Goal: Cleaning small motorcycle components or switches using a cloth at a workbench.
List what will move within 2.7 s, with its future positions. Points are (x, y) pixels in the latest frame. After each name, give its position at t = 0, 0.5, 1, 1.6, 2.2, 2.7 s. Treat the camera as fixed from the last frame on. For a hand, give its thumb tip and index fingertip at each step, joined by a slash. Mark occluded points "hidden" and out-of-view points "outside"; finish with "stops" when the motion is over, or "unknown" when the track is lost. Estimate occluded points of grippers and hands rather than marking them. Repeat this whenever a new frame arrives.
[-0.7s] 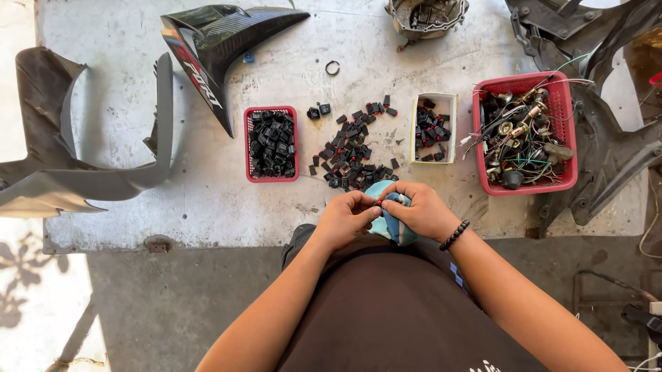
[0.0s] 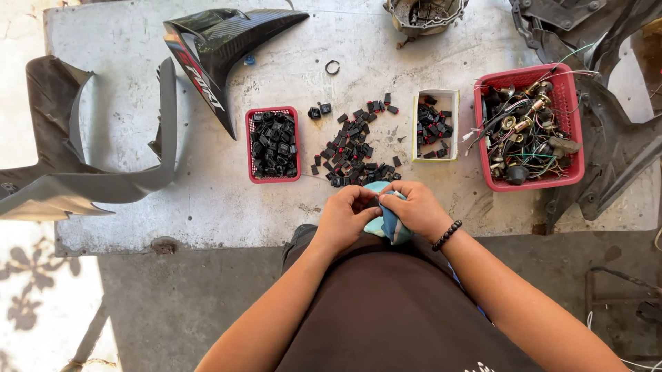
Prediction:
small black switch with red button: (374, 199) (374, 193) (371, 194) (368, 194) (375, 190) (371, 185)
left hand: (381, 213)/(377, 200) (378, 205)/(372, 192) (377, 208)/(372, 197) (378, 198)/(372, 194) (378, 198)/(370, 191) (378, 193)/(367, 177)
right hand: (383, 196)/(379, 199) (384, 178)/(380, 193) (380, 185)/(381, 193) (382, 195)/(377, 187) (394, 183)/(392, 185) (390, 187)/(389, 174)

